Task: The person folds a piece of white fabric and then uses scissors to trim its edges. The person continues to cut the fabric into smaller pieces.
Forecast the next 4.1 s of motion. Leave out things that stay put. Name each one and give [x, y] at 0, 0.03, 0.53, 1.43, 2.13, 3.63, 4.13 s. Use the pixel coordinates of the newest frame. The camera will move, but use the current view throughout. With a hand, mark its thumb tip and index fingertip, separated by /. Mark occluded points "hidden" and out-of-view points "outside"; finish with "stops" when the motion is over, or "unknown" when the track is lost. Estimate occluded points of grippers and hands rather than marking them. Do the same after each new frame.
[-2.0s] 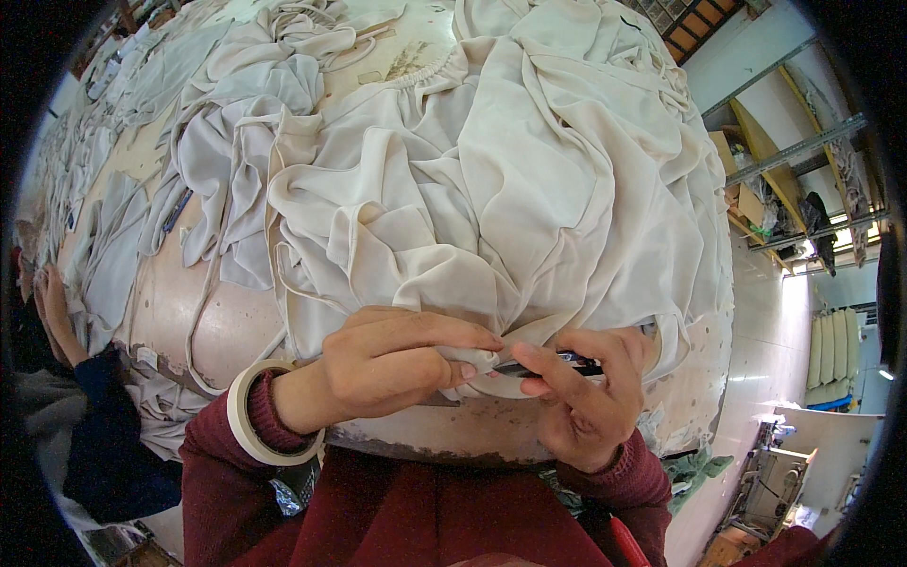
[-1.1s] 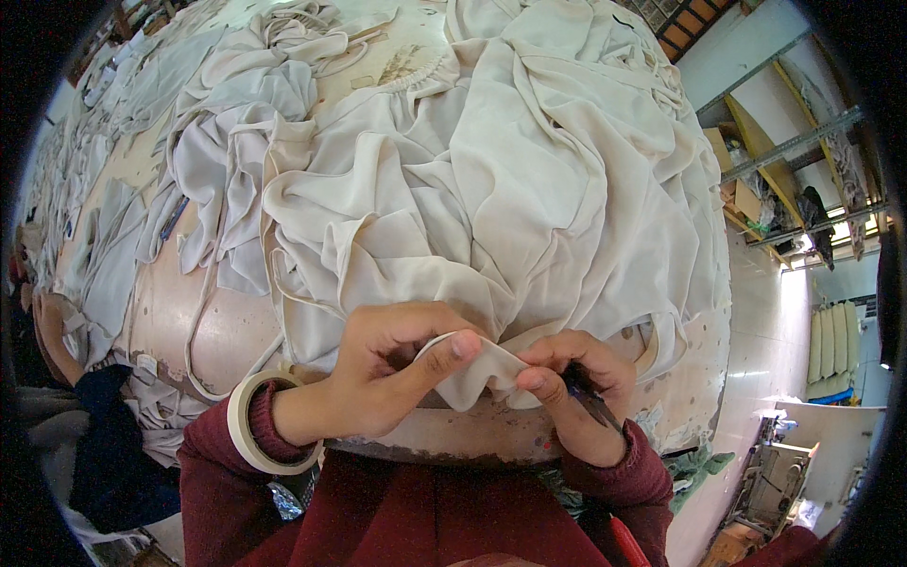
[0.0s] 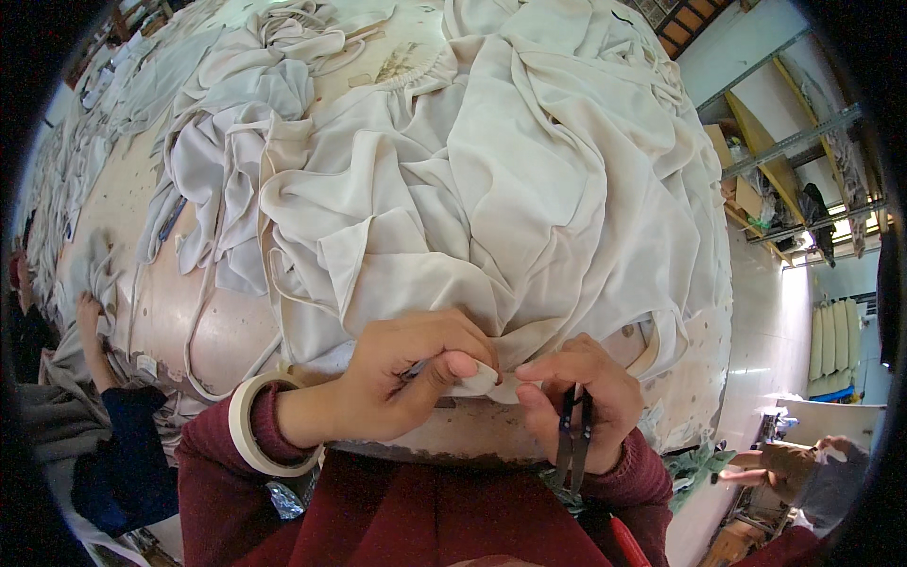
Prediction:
black thread snips: [572, 437] [570, 437] [534, 443] [549, 441] [543, 360] [541, 362] [558, 426]
left hand: [475, 364]/[484, 369] [477, 366]/[484, 370] [476, 372]/[495, 369] [477, 381]/[496, 372] [476, 348]/[489, 361] [465, 343]/[487, 363] [478, 367]/[486, 363]
right hand: [509, 393]/[519, 364] [509, 394]/[518, 365] [512, 386]/[514, 372] [511, 393]/[521, 382] [506, 389]/[504, 334] [504, 386]/[502, 342] [496, 404]/[511, 360]

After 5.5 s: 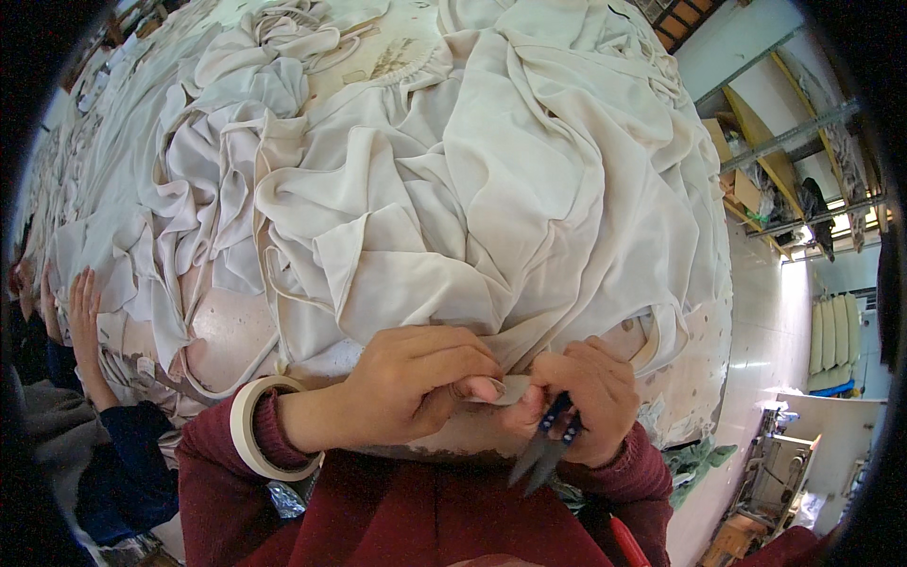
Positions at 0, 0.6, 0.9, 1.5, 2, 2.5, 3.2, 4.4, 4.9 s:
black thread snips: [547, 441] [523, 446] [577, 418] [543, 363] [538, 429] [551, 447] [557, 385] [553, 391] [550, 389]
left hand: [463, 381]/[490, 375] [471, 385]/[489, 374] [478, 378]/[492, 374] [468, 350]/[484, 356] [480, 400]/[487, 384] [449, 425]/[464, 419] [447, 422]/[458, 414] [443, 428]/[452, 406] [443, 420]/[469, 392]
right hand: [516, 399]/[526, 368] [496, 405]/[506, 372] [513, 408]/[529, 345] [501, 384]/[503, 344] [497, 396]/[499, 357] [510, 388]/[528, 385] [503, 407]/[516, 360] stops

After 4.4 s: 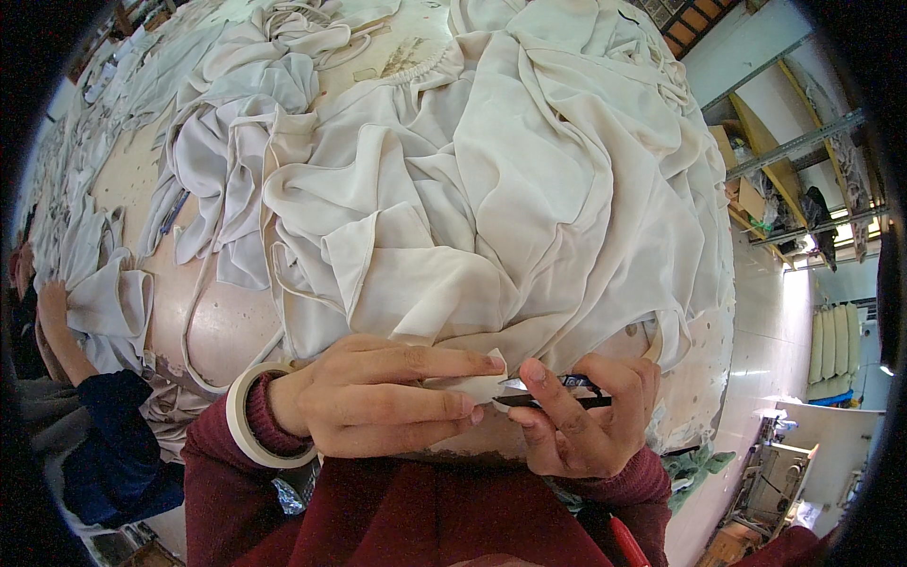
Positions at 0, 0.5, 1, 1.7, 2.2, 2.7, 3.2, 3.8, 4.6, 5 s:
black thread snips: [558, 393] [556, 390] [557, 388] [557, 389] [557, 391] [577, 422] [519, 453] [520, 455] [536, 454] [563, 448]
left hand: [448, 427]/[459, 405] [448, 420]/[476, 392] [450, 420]/[470, 392] [451, 422]/[470, 394] [454, 423]/[472, 396] [449, 421]/[477, 396] [463, 417]/[491, 393] [453, 413]/[480, 390] [448, 422]/[466, 405] [441, 415]/[427, 416]
right hand: [508, 409]/[519, 365] [508, 411]/[524, 362] [512, 401]/[527, 357] [513, 403]/[527, 358] [512, 400]/[528, 358] [508, 432]/[543, 363] [500, 414]/[509, 383] [520, 413]/[506, 375] [544, 410]/[537, 375] [517, 416]/[514, 390]

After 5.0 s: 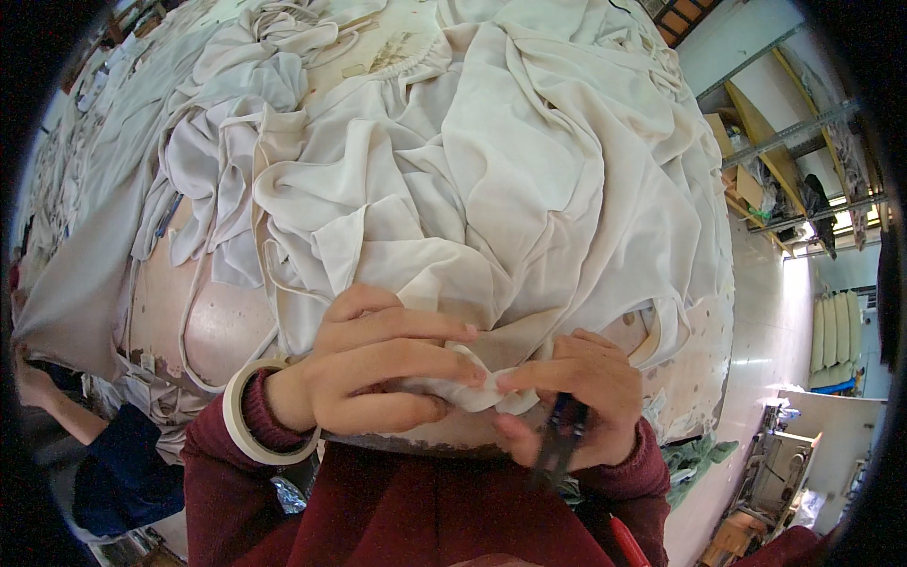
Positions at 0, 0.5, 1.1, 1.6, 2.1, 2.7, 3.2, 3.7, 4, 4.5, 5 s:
black thread snips: [558, 439] [568, 454] [524, 457] [521, 446] [521, 444] [559, 440] [553, 443] [538, 441] [560, 361] [540, 363] [547, 360]
left hand: [434, 408]/[419, 409] [438, 416]/[427, 412] [440, 407]/[439, 399] [457, 399]/[442, 396] [467, 392]/[444, 392] [458, 389]/[445, 389] [460, 383]/[454, 391] [463, 386]/[463, 393] [470, 389]/[457, 388] [475, 377]/[452, 380] [474, 372]/[450, 380]
right hand: [511, 408]/[506, 381] [503, 412]/[506, 396] [507, 399]/[504, 387] [494, 396]/[506, 374] [497, 393]/[513, 369] [519, 386]/[516, 377] [511, 399]/[517, 377] [509, 390]/[518, 372] [527, 387]/[533, 320] [511, 379]/[504, 342] [516, 375]/[512, 339]

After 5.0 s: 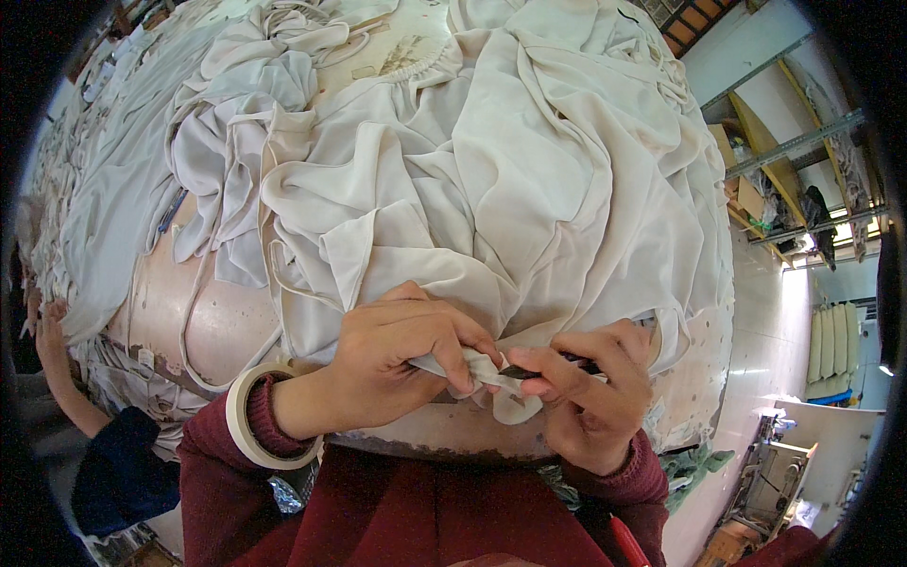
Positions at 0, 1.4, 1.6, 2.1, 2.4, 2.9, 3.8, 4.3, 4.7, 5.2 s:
black thread snips: [553, 369] [541, 455] [581, 404] [551, 378] [550, 380] [552, 381] [553, 377] [549, 380] [552, 378] [547, 434]
left hand: [479, 379]/[457, 386] [469, 404]/[448, 405] [464, 389]/[454, 395] [461, 395]/[446, 399] [458, 396]/[443, 401] [456, 396]/[445, 400] [457, 392]/[445, 396] [458, 390]/[445, 389] [462, 393]/[445, 389] [442, 397]/[447, 388]
right hand: [521, 382]/[519, 348] [497, 421]/[523, 389] [523, 422]/[535, 355] [532, 390]/[508, 362] [525, 395]/[505, 366] [532, 396]/[510, 368] [538, 391]/[508, 358] [531, 394]/[506, 364] [532, 390]/[511, 358] [546, 397]/[550, 361]

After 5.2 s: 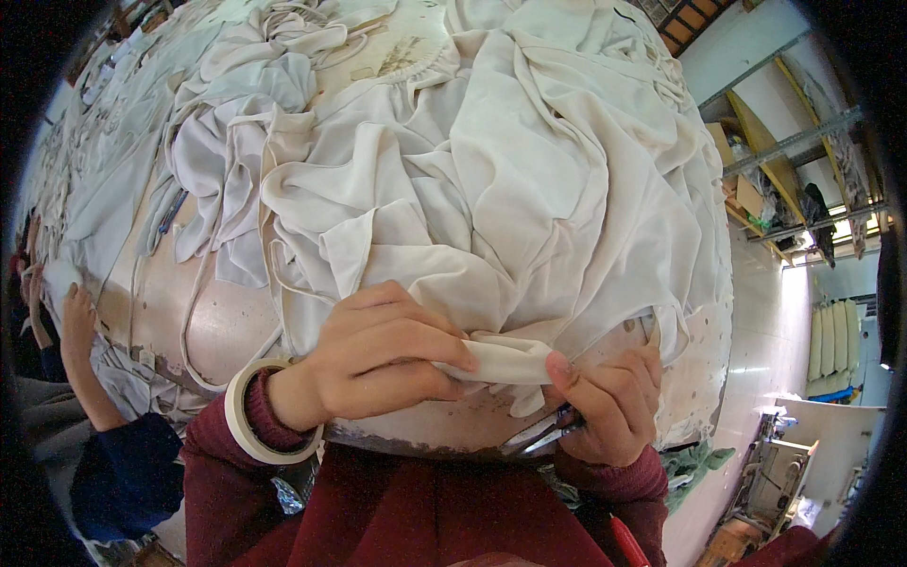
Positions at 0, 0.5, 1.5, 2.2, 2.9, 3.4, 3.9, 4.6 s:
black thread snips: [546, 430] [539, 429] [579, 452] [554, 458] [563, 379] [558, 384] [559, 383] [537, 444]
left hand: [441, 394]/[446, 384] [448, 378]/[454, 369] [469, 391]/[445, 402] [475, 396]/[439, 406] [461, 387]/[437, 398] [462, 385]/[439, 397] [462, 388]/[434, 401] [479, 396]/[445, 412]
right hand: [545, 394]/[548, 357] [529, 403]/[537, 354] [518, 390]/[533, 373] [519, 403]/[522, 385] [511, 403]/[528, 348] [511, 401]/[524, 354] [517, 395]/[528, 351] [519, 400]/[525, 391]

